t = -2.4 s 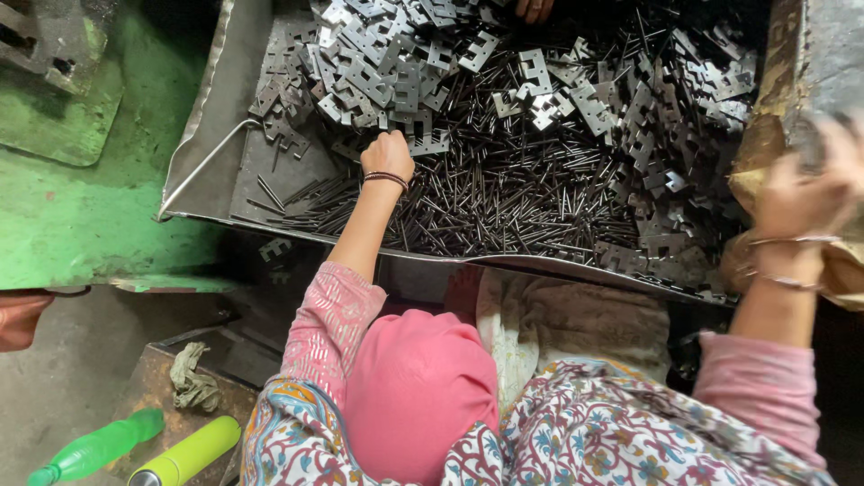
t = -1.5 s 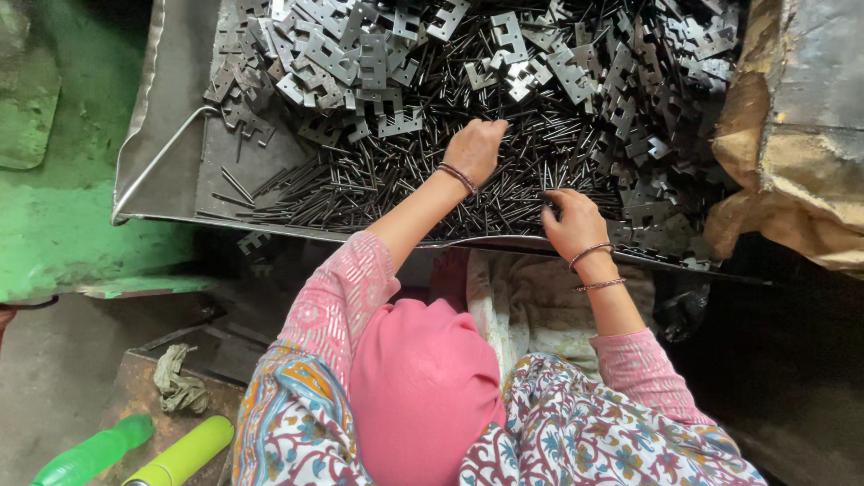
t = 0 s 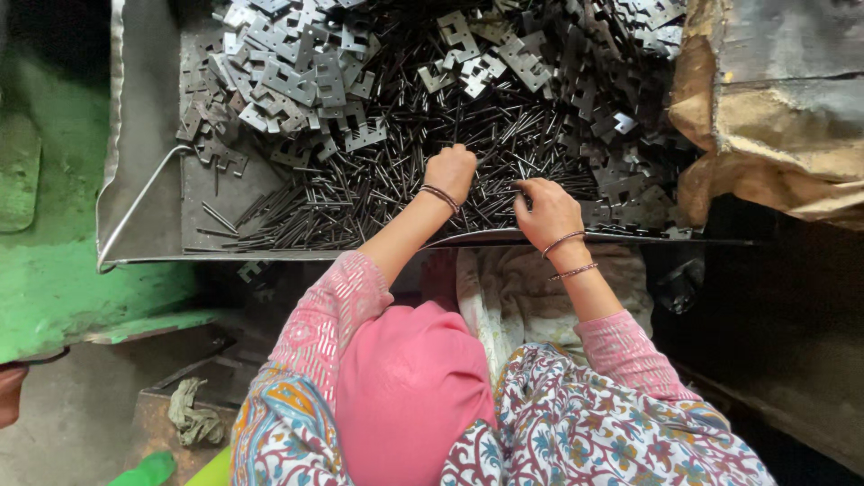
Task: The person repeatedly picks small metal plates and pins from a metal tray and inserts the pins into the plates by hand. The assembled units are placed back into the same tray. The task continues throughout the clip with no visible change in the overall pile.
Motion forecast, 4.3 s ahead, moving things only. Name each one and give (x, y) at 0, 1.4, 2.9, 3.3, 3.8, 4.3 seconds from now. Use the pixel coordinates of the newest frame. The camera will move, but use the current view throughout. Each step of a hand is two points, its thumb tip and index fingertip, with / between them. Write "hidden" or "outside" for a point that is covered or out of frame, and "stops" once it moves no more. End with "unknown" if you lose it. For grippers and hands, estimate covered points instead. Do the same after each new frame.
notched steel hinge plate: hidden (459, 173) (461, 155) (461, 153) hidden hidden
notched steel hinge plate: hidden (583, 114) (467, 166) (472, 160) hidden hidden
left hand: (463, 168)/(463, 166) (468, 163)/(460, 157) (456, 147)/(463, 150) (460, 144)/(471, 146) (375, 147)/(370, 134) (376, 133)/(379, 133)
right hand: (518, 193)/(517, 183) (579, 118)/(592, 106) (469, 184)/(472, 162) (473, 179)/(474, 150) (754, 21)/outside (746, 69)/(749, 35)

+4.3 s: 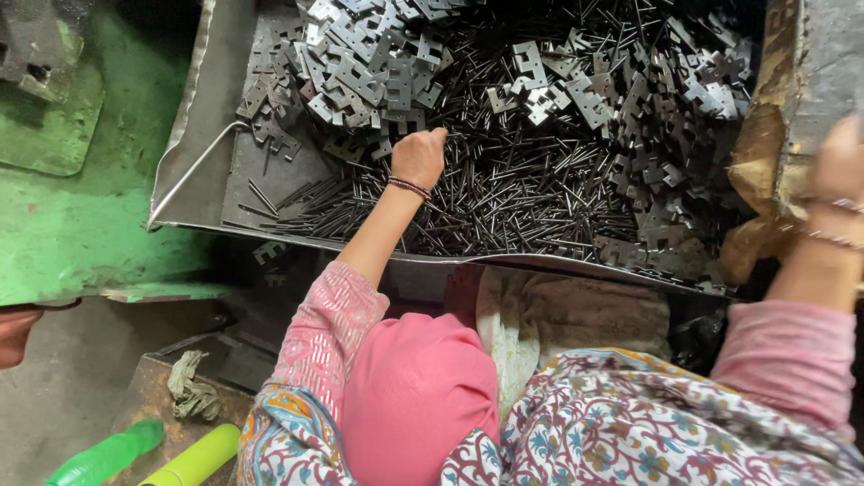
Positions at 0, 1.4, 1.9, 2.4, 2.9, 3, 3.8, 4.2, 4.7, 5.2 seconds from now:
notched steel hinge plate: hidden hidden hidden hidden hidden hidden (573, 183) (511, 190) (516, 198) (517, 183)
left hand: (438, 140)/(440, 140) (519, 183)/(517, 179) (507, 176)/(502, 169) (511, 177)/(507, 170) (511, 179)/(507, 172) (515, 182)/(506, 171) (513, 182)/(503, 171) (494, 154)/(501, 168) (507, 171)/(509, 169) (509, 173)/(506, 174)
right hand: (816, 141)/(824, 110) (588, 215)/(591, 199) (642, 179)/(651, 167) (613, 189)/(611, 190) (576, 203)/(558, 181) (572, 206)/(552, 182) (551, 194)/(564, 178) (501, 202)/(513, 177) (520, 217)/(520, 198) (510, 202)/(526, 173)

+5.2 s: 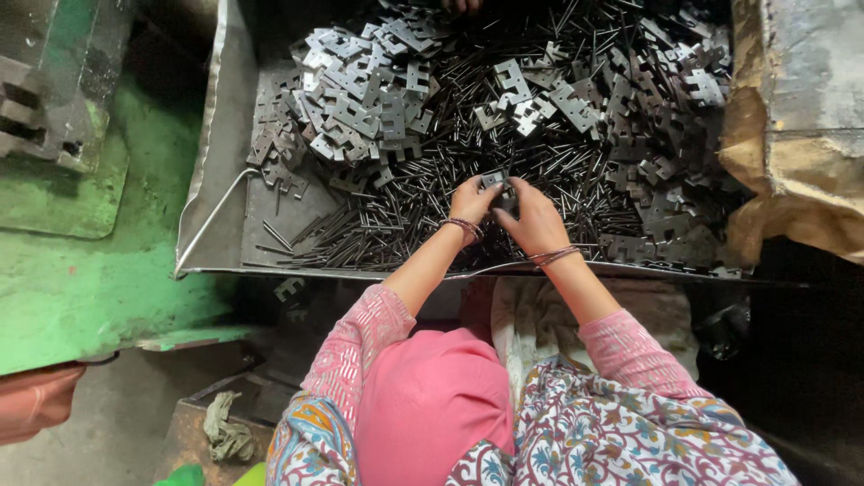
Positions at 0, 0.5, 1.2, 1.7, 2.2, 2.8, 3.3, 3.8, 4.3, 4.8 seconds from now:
notched steel hinge plate: hidden hidden hidden hidden (407, 139) hidden hidden (499, 180) (496, 198) (499, 204)
left hand: (499, 186)/(497, 186) (496, 181)/(499, 181) (498, 190)/(503, 184) (389, 124)/(388, 95) (410, 155)/(395, 143) (503, 164)/(508, 156) (491, 165)/(494, 160) (503, 177)/(495, 164) (512, 198)/(499, 184) (513, 201)/(505, 185)

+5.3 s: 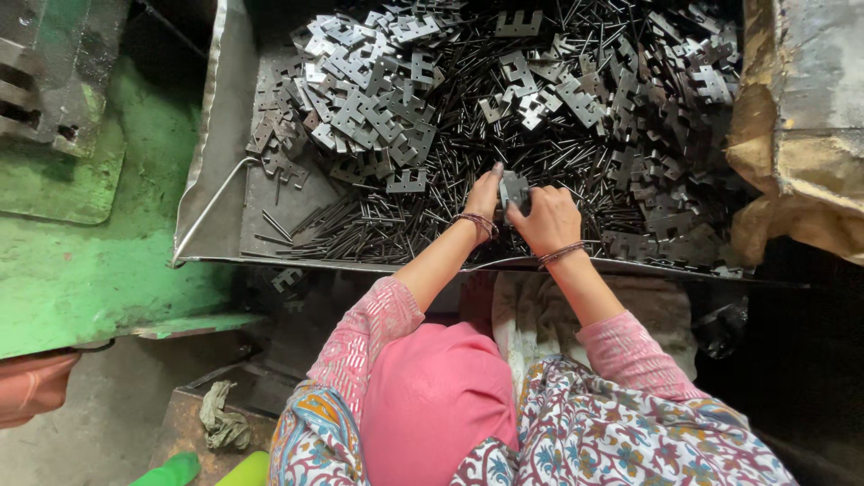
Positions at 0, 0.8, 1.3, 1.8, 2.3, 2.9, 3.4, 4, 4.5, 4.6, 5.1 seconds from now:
notched steel hinge plate: (406, 182) (406, 182) (406, 182) hidden hidden (503, 160) (524, 167) (512, 181) (502, 191) (502, 190) (498, 186)
left hand: (499, 164)/(512, 175) (515, 176)/(523, 170) (523, 181)/(532, 183) (423, 178)/(425, 163) (407, 179)/(408, 170) (491, 182)/(494, 176) (508, 163)/(520, 158) (509, 173)/(516, 163) (509, 189)/(506, 176) stops
right hand: (509, 205)/(530, 200) (531, 206)/(536, 176) unknown

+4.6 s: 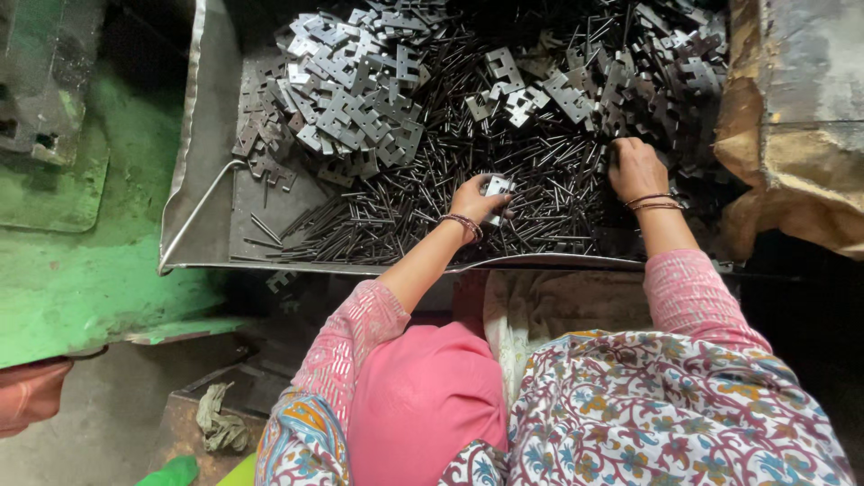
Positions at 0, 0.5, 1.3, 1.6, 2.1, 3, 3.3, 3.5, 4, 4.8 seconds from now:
notched steel hinge plate: (498, 196) (495, 191) (486, 188) (492, 174) (491, 177) hidden hidden hidden hidden hidden
notched steel hinge plate: hidden (619, 153) (499, 188) (502, 194) (502, 186) hidden hidden hidden hidden hidden
left hand: (507, 198)/(503, 182) (508, 199)/(502, 180) (480, 169)/(495, 169) (493, 178)/(497, 169) (496, 177)/(495, 167) (506, 171)/(519, 172) (512, 182)/(520, 181) (498, 189)/(498, 180) (408, 153)/(421, 143) (452, 154)/(457, 143)
right hand: (615, 163)/(614, 145) (619, 165)/(618, 152) (515, 189)/(513, 191) (519, 190)/(518, 186) (493, 205)/(508, 170) (846, 7)/outside unknown

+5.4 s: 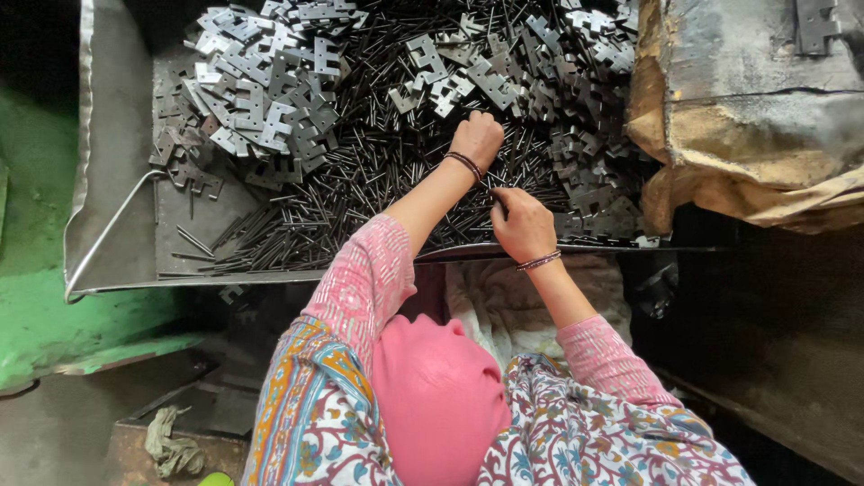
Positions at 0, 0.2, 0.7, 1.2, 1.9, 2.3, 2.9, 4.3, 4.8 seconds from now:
notched steel hinge plate: hidden hidden hidden (459, 171) (433, 177) (434, 182) (435, 178) (442, 184) (439, 184)
thin steel pin: hidden hidden (487, 182) (491, 181) (473, 181) (470, 183) (450, 189) (462, 182) hidden
left hand: (489, 133)/(488, 134) (484, 139)/(484, 138) (429, 166)/(435, 164) (453, 186)/(450, 183) (441, 168)/(443, 167) (448, 177)/(446, 179) (445, 182)/(445, 176) (449, 197)/(446, 184) (449, 195)/(445, 177)
right hand: (496, 202)/(494, 190) (497, 203)/(495, 190) (496, 201)/(495, 190) (498, 199)/(496, 188) (503, 199)/(502, 188) (476, 203)/(480, 200) (458, 186)/(466, 189) (541, 129)/(548, 120) (495, 203)/(493, 178)

